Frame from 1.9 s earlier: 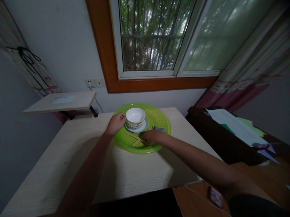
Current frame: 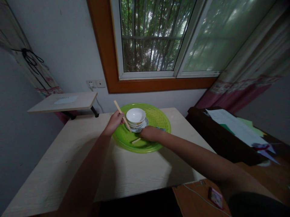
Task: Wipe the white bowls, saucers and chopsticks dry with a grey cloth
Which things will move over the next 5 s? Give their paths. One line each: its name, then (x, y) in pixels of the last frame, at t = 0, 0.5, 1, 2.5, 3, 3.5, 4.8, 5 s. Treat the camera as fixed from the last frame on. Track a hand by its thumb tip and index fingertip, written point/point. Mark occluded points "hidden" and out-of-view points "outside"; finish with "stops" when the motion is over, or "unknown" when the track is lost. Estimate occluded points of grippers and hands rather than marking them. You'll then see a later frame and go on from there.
wooden chopstick: (122, 116) (122, 116) (123, 116) (123, 116) (123, 117) (124, 117) (144, 126) (140, 132)
left hand: (123, 115)/(124, 115) (123, 115)/(124, 115) (125, 115)/(125, 116) (125, 116)/(126, 117) (126, 116)/(126, 116) (126, 115)/(127, 116) (132, 120)/(132, 122) (132, 121)/(132, 123)

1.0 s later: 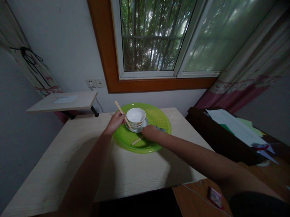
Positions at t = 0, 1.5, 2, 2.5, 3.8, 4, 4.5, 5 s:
wooden chopstick: (124, 116) (124, 116) (124, 117) (125, 117) (145, 126) (140, 133) (140, 135) (168, 129)
left hand: (125, 115)/(125, 116) (126, 116)/(126, 116) (126, 115)/(126, 116) (126, 115)/(127, 116) (132, 120)/(132, 122) (132, 121)/(132, 123) (134, 131)/(134, 133) (133, 130)/(134, 132)

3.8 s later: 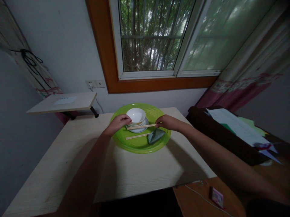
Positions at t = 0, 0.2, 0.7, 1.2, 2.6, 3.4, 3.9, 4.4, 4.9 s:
wooden chopstick: (143, 127) (139, 133) (139, 135) (164, 128) stops
grey cloth: (156, 136) (156, 136) (156, 136) (156, 136) (170, 114) (185, 118) (143, 125) (131, 137) (125, 143)
round green plastic basket: (140, 129) (140, 129) (140, 129) (140, 129) (152, 126) (167, 123) stops
left hand: (131, 120)/(131, 122) (132, 121)/(131, 123) (133, 131)/(133, 133) (133, 130)/(134, 132) (129, 127)/(127, 118) (140, 122)/(137, 117) unknown
right hand: (157, 126)/(156, 127) (155, 131)/(153, 132) (153, 131)/(151, 131) (152, 132)/(150, 131) (172, 114)/(170, 112) (182, 113)/(180, 114) (139, 126)/(135, 125) (147, 146)/(143, 145) (149, 146)/(145, 146)

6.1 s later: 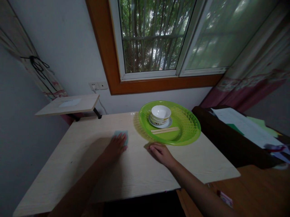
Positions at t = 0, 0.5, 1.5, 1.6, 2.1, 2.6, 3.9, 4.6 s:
grey cloth: (121, 138) (136, 131) (140, 138) (139, 135) (115, 126) (130, 138) (140, 142) (130, 136)
left hand: (126, 147)/(128, 137) (143, 138)/(143, 130) (146, 147)/(147, 137) (146, 142)/(146, 134) (121, 130)/(121, 123) (135, 148)/(136, 138) (107, 140)/(107, 135) (106, 140)/(108, 136)
right hand: (151, 147)/(148, 149) (152, 146)/(148, 150) (155, 146)/(150, 150) (155, 147)/(150, 151) (153, 149)/(149, 152) (156, 147)/(151, 150) (137, 158)/(139, 144) (126, 149)/(128, 137)

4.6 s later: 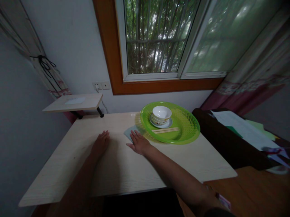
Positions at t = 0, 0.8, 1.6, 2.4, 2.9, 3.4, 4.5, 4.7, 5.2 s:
grey cloth: (132, 134) (132, 143) (126, 130) (132, 137) (117, 124) (116, 144) (128, 142) (134, 138) (126, 134)
left hand: (109, 137)/(110, 133) (110, 138)/(111, 133) (132, 138)/(133, 132) (137, 149)/(140, 140) (123, 130)/(124, 127) (121, 160)/(124, 148) (134, 158)/(136, 146) (140, 152)/(142, 142) (132, 145)/(134, 136)
right hand: (127, 146)/(130, 136) (133, 155)/(129, 148) (149, 147)/(143, 146) (149, 147)/(144, 146) (150, 146)/(147, 147) (151, 146)/(149, 150) (152, 147)/(153, 153) stops

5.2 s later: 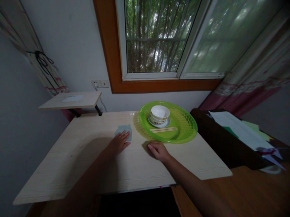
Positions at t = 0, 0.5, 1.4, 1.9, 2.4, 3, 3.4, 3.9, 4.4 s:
grey cloth: (124, 133) (124, 133) (135, 127) (144, 118) (141, 120) (145, 119) stops
left hand: (130, 143)/(131, 135) (123, 141)/(125, 140) (130, 121)/(130, 123) (138, 118)/(134, 114) (138, 120)/(136, 117) (144, 120)/(142, 116) (148, 119)/(144, 116) (136, 119)/(136, 120) (125, 156)/(128, 142)
right hand: (149, 146)/(150, 152) (147, 149)/(149, 154) (142, 126)/(140, 119) (146, 111)/(147, 105) (150, 117)/(150, 118) (153, 134)/(151, 129) (156, 133)/(154, 129) (158, 125)/(155, 125) (140, 160)/(136, 142)

